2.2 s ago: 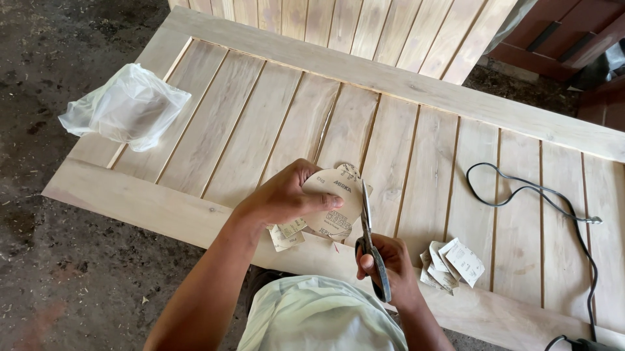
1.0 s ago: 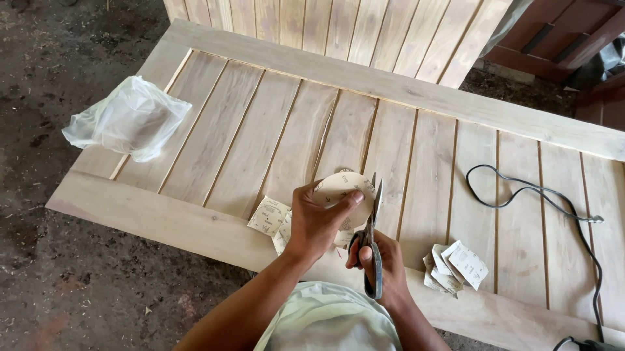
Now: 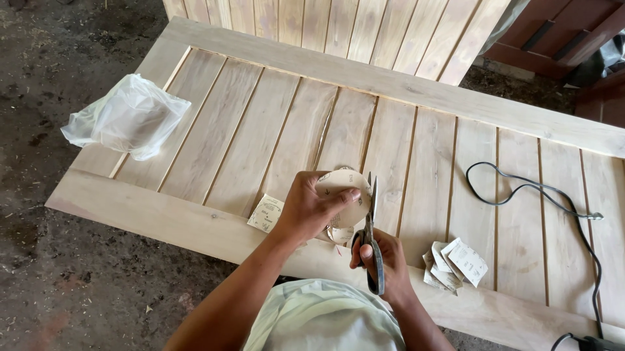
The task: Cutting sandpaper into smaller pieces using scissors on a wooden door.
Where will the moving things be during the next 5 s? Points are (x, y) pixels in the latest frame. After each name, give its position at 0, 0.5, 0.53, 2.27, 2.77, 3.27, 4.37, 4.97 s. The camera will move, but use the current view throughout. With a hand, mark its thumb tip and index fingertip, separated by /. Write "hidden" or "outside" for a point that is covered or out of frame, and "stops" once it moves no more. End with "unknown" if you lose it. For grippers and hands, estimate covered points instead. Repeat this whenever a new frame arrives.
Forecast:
black-handled metal scissors: (369, 234) (368, 236) (369, 236) hidden hidden (406, 315) (383, 280) (375, 265)
round sandpaper disc: (343, 197) (340, 196) (340, 196) hidden hidden (439, 163) (374, 231) (374, 231)
P100 sandpaper piece with traced circle: (284, 232) (284, 232) (284, 232) (284, 232) (284, 232) (284, 232) (295, 216) (296, 195)

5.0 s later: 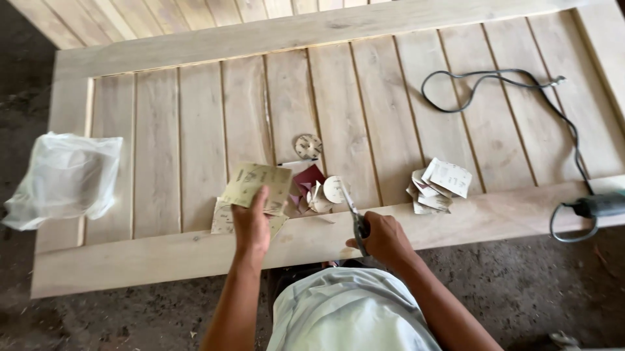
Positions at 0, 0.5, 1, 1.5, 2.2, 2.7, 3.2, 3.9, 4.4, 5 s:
black-handled metal scissors: (356, 219) (359, 224) (369, 203) (324, 217) (321, 218) (327, 221) (325, 221) (322, 220) (329, 220) (328, 221)
P100 sandpaper piece with traced circle: (258, 187) (196, 191) (166, 190) (261, 185) (273, 192) (280, 190) (275, 191) (273, 193) (268, 193) (274, 203)
left hand: (263, 187)/(257, 180) (198, 196)/(188, 194) (176, 200)/(172, 194) (261, 200)/(258, 191) (283, 201)/(276, 193) (290, 201)/(283, 195) (286, 202)/(278, 194) (279, 202)/(276, 190) (273, 202)/(270, 189) (280, 214)/(279, 197)
right hand: (347, 244)/(368, 232) (354, 238)/(360, 225) (357, 211)/(362, 202) (326, 245)/(307, 208) (313, 251)/(300, 211) (317, 249)/(311, 222) (316, 252)/(314, 232) (317, 247)/(308, 222) (322, 244)/(313, 221) (326, 247)/(313, 225)

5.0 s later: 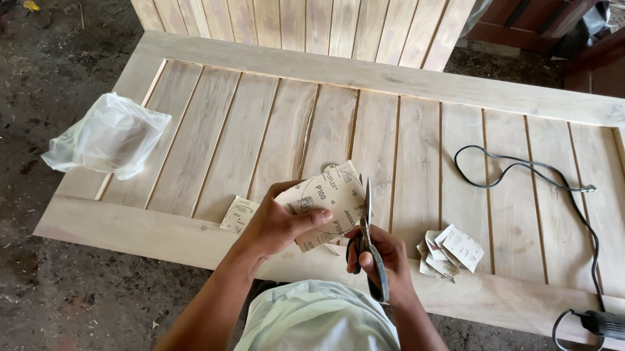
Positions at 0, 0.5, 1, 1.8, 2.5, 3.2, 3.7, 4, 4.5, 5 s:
P100 sandpaper piece with traced circle: (323, 205) (320, 204) (318, 186) (327, 194) (325, 189) (328, 192) (324, 190) (320, 191) (320, 199) (324, 194)
left hand: (330, 215)/(329, 201) (323, 216)/(323, 201) (325, 229)/(334, 197) (336, 199)/(337, 204) (331, 195)/(333, 195) (337, 202)/(335, 200) (332, 200)/(331, 192) (330, 200)/(329, 189) (330, 209)/(328, 196) (331, 206)/(330, 195)
right hand: (363, 258)/(346, 237) (358, 263)/(347, 241) (350, 256)/(341, 229) (354, 250)/(347, 239) (357, 252)/(346, 235) (358, 260)/(345, 239) (356, 258)/(345, 241) (357, 262)/(349, 246) (357, 265)/(344, 245) (355, 260)/(345, 243)

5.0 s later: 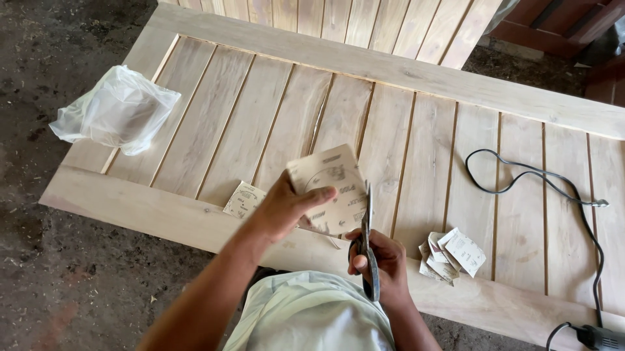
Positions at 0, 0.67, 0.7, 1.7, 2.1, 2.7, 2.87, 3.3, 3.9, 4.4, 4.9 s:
P100 sandpaper piece with traced circle: (328, 189) (340, 192) (340, 192) (342, 188) (346, 190) (342, 190) (341, 192) (341, 191) stops
left hand: (335, 202)/(334, 190) (351, 207)/(351, 204) (351, 208)/(352, 205) (351, 203)/(354, 206) (351, 205)/(354, 205) (348, 205)/(351, 203) (349, 205)/(350, 203) (348, 204)/(348, 204) (342, 192)/(343, 187) (348, 200)/(346, 198) (342, 197)/(328, 186)
right hand: (357, 259)/(346, 240) (364, 253)/(353, 240) (368, 251)/(355, 241) (358, 255)/(348, 241) (367, 260)/(350, 241) (358, 256)/(352, 239) (362, 255)/(351, 239) (362, 251)/(348, 240) stops

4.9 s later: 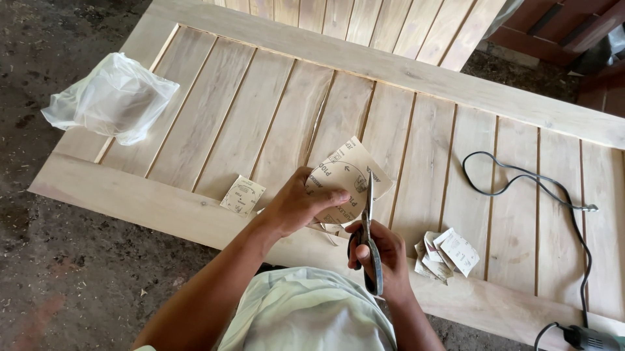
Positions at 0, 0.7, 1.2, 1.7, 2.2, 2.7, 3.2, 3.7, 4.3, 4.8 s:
left hand: (344, 195)/(329, 182) (356, 179)/(354, 174) (358, 187)/(358, 185) (354, 186)/(357, 182) (355, 180)/(357, 178) (356, 181)/(350, 181) (350, 184)/(348, 182) (357, 182)/(356, 179) (356, 188)/(353, 189) (355, 188)/(355, 186)
right hand: (360, 249)/(347, 233) (358, 246)/(349, 226) (364, 251)/(353, 235) (358, 250)/(351, 231) (361, 251)/(350, 233) (359, 254)/(349, 237) (360, 260)/(350, 243) (362, 239)/(358, 229) (375, 229)/(345, 232) (351, 236)/(360, 238)

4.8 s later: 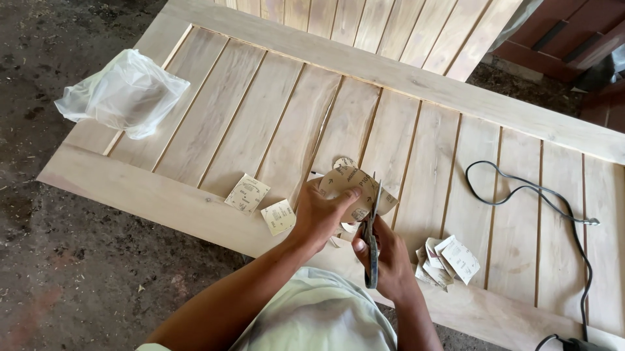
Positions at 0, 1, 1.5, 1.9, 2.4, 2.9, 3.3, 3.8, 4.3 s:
black-handled metal scissors: (370, 229) (372, 227) (371, 231) (370, 239) (367, 240) (369, 240) (366, 238) (365, 241) (361, 243)
P100 sandpaper piece with traced circle: (349, 194) (348, 196) (346, 194) (343, 196) (342, 195) (344, 207) (341, 206) (338, 208) (334, 209)
left hand: (358, 190)/(359, 189) (357, 190)/(355, 191) (355, 186)/(353, 193) (353, 187)/(350, 190) (353, 190)/(351, 190) (354, 204)/(348, 198) (356, 206)/(346, 196) (349, 210)/(343, 191) (345, 214)/(336, 186)
right hand: (353, 238)/(361, 240) (357, 238)/(353, 230) (361, 242)/(350, 230) (359, 250)/(351, 240) (357, 250)/(349, 239) (366, 256)/(353, 247) (360, 252)/(348, 243) (357, 259)/(347, 242) (353, 260)/(344, 245)

